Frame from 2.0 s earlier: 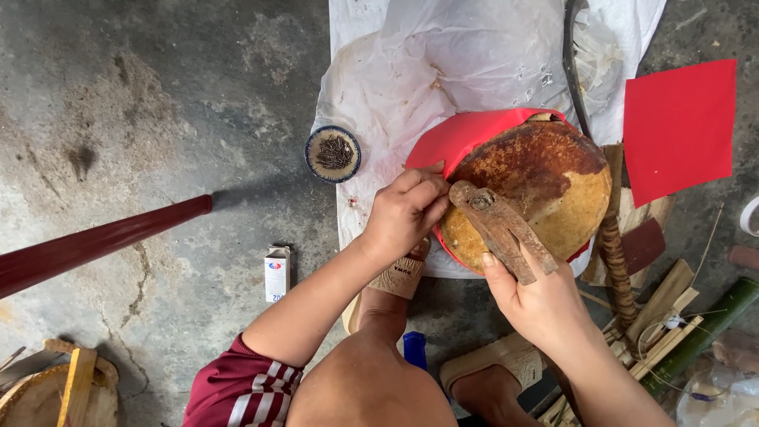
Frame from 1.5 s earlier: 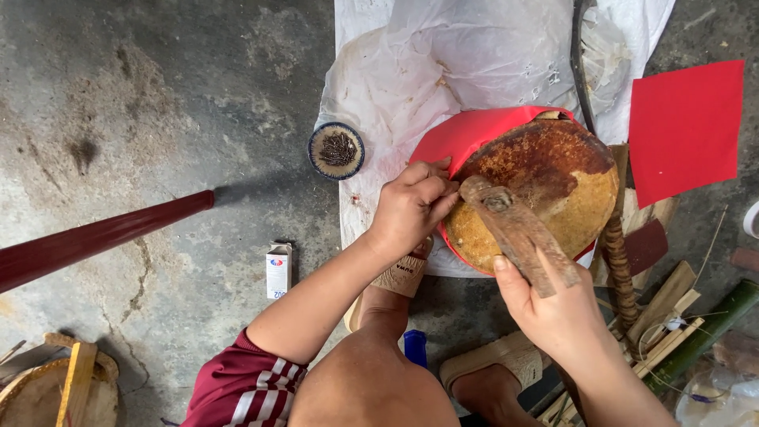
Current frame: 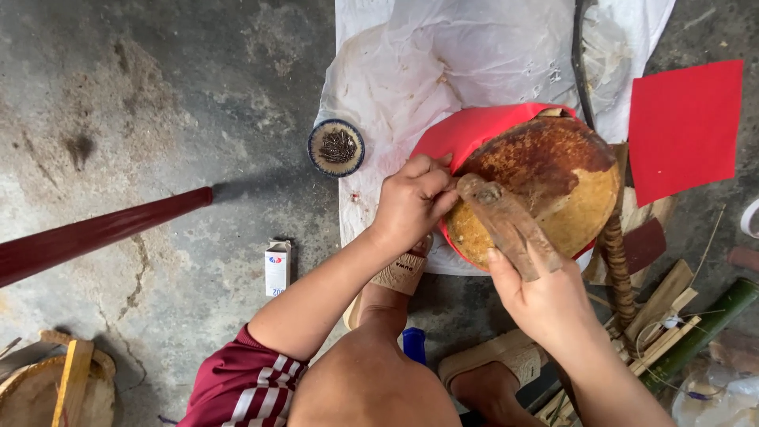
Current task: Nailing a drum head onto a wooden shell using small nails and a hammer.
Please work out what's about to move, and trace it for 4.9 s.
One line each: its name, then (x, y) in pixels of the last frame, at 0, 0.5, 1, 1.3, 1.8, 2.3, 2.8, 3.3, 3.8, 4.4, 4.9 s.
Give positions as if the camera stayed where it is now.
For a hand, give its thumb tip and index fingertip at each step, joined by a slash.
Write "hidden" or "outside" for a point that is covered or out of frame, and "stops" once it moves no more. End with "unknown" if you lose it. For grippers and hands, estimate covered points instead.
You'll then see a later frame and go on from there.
rusty claw hammer with wooden handle: (506, 228) (516, 230) (516, 193) (495, 170) (499, 174) (496, 175) (496, 173) (518, 234) (536, 242) (517, 227) (517, 228)
left hand: (458, 190)/(446, 195) (459, 188)/(451, 193) (460, 187)/(455, 193) (463, 190)/(453, 194) (457, 194)/(459, 183) (458, 188)/(452, 187) (458, 187)/(452, 188) (458, 187)/(453, 190) (460, 188)/(454, 186) (459, 187)/(452, 188) (459, 187)/(451, 192)
right hand: (494, 260)/(500, 221) (487, 249)/(500, 234) (496, 212)/(515, 206) (468, 191)/(490, 182) (480, 192)/(494, 187) (478, 194)/(497, 190) (479, 188)/(493, 181) (488, 248)/(506, 227) (502, 256)/(521, 217) (487, 253)/(511, 224) (480, 248)/(500, 219)

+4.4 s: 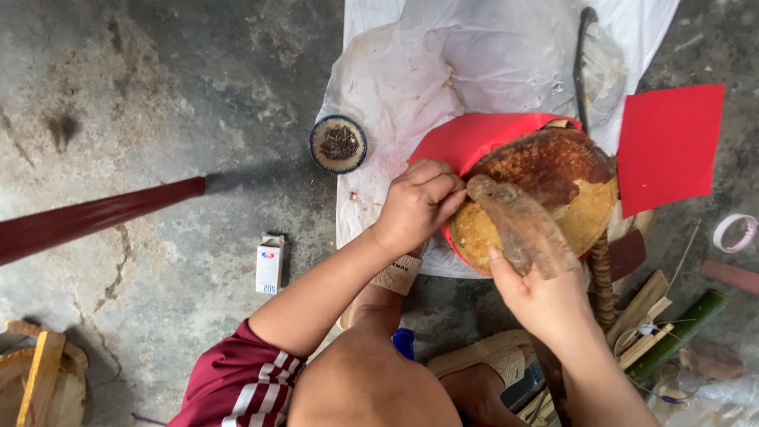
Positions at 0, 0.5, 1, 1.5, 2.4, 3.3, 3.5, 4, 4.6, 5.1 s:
rusty claw hammer with wooden handle: (519, 230) (523, 231) (546, 240) (512, 236) (529, 239) (536, 256) (532, 254) (513, 245) (499, 235) (502, 238)
right hand: (491, 254)/(512, 227) (485, 250)/(506, 221) (506, 250)/(520, 222) (489, 249)/(484, 206) (491, 254)/(509, 225) (508, 279)/(513, 237) (506, 281)/(508, 240) (491, 269)/(490, 230) (483, 261)/(484, 223) (485, 259)/(490, 220)

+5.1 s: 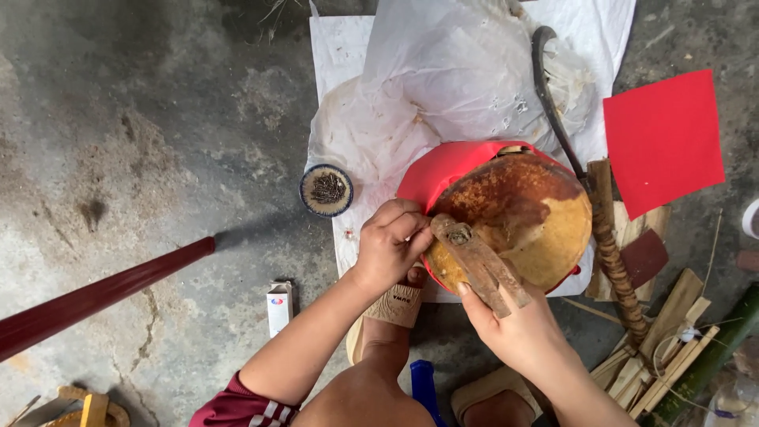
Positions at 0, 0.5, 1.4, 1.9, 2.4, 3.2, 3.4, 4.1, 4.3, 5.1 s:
rusty claw hammer with wooden handle: (479, 263) (481, 258) (482, 258) (518, 264) (508, 267) (487, 265) (479, 260) (490, 259) (473, 257) (503, 266)
right hand: (466, 286)/(466, 246) (467, 287)/(471, 248) (466, 286)/(470, 246) (489, 291)/(501, 242) (483, 296)/(488, 253) (465, 290)/(465, 255) (462, 288)/(466, 250) (472, 287)/(474, 244) (466, 285)/(450, 236) (475, 300)/(492, 266)

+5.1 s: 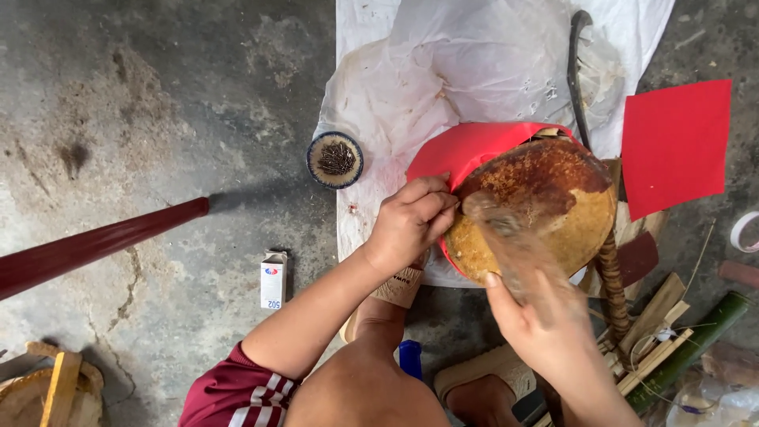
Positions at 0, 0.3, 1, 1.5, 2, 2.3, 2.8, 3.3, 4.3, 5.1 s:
rusty claw hammer with wooden handle: (519, 255) (524, 259) (511, 249) (532, 252) (509, 245) (513, 246) (510, 245) (538, 245) (520, 250) (498, 253)
left hand: (455, 207)/(453, 199) (454, 206)/(453, 198) (454, 205)/(452, 198) (450, 203)/(452, 198) (442, 211)/(462, 189) (449, 212)/(462, 187) (453, 211)/(463, 187) (451, 213)/(447, 192) (459, 217)/(452, 186) (458, 216)/(451, 185)
right hand: (487, 286)/(508, 254) (491, 274)/(487, 228) (487, 272)/(493, 235) (499, 275)/(514, 231) (485, 271)/(506, 239) (490, 272)/(503, 234) (488, 272)/(506, 238) (507, 268)/(528, 226) (494, 275)/(513, 241) (488, 274)/(488, 238)

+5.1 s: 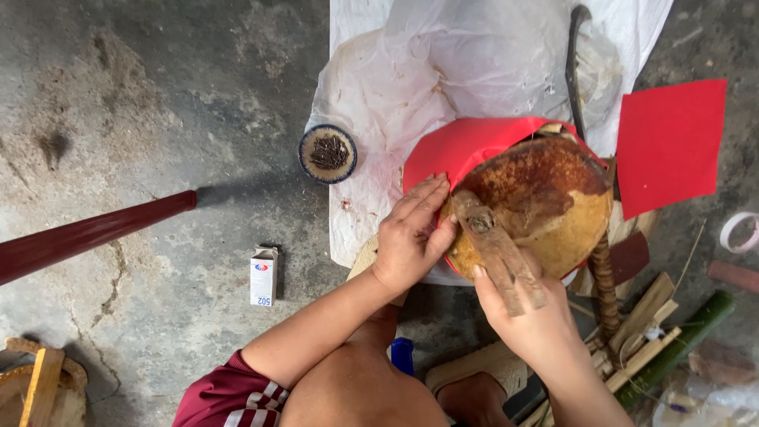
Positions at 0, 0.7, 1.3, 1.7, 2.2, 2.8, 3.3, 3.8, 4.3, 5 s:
rusty claw hammer with wooden handle: (496, 250) (541, 233) (505, 197) (501, 197) (503, 195) (512, 200) (504, 200) (499, 194) (492, 188) (490, 189)
left hand: (456, 212)/(450, 180) (456, 211)/(451, 181) (460, 218)/(444, 195) (455, 213)/(447, 192) (440, 195)/(448, 186) (453, 195)/(453, 171) (446, 190)/(450, 176) (446, 205)/(454, 184) (447, 207)/(456, 192) (457, 199)/(457, 194)
right hand: (484, 272)/(486, 235) (497, 248)/(520, 219) (471, 198)/(478, 194) (470, 199)/(474, 199) (471, 201)/(477, 199) (481, 203)/(498, 192) (471, 202)/(488, 190) (467, 200)/(476, 194) (467, 196)/(475, 189) (456, 195)/(471, 179)

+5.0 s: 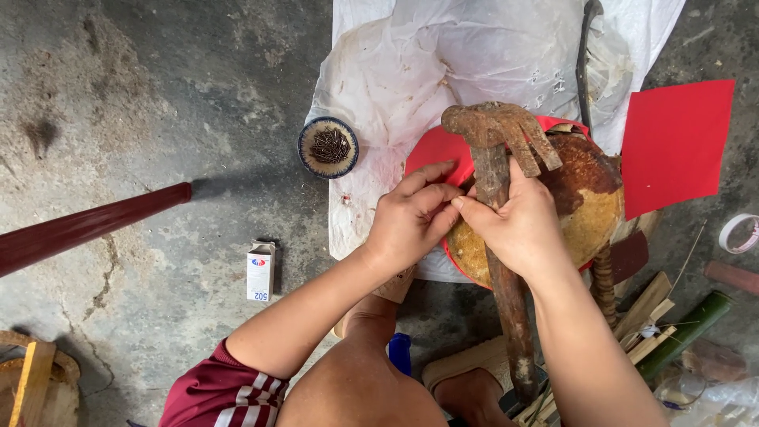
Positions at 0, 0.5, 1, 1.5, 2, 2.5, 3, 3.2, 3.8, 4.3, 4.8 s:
rusty claw hammer with wooden handle: (493, 192) (529, 209) (508, 247) (513, 248) (512, 244) (528, 243) (522, 246) (516, 241) (548, 257) (506, 241) (524, 243)
right hand: (458, 198)/(473, 181) (494, 203)/(515, 178) (492, 271)/(499, 242) (494, 270)/(501, 233) (495, 267)/(504, 232) (498, 270)/(516, 226) (494, 271)/(513, 231) (490, 268)/(507, 228) (503, 270)/(511, 227) (487, 267)/(503, 240) (497, 268)/(514, 224)

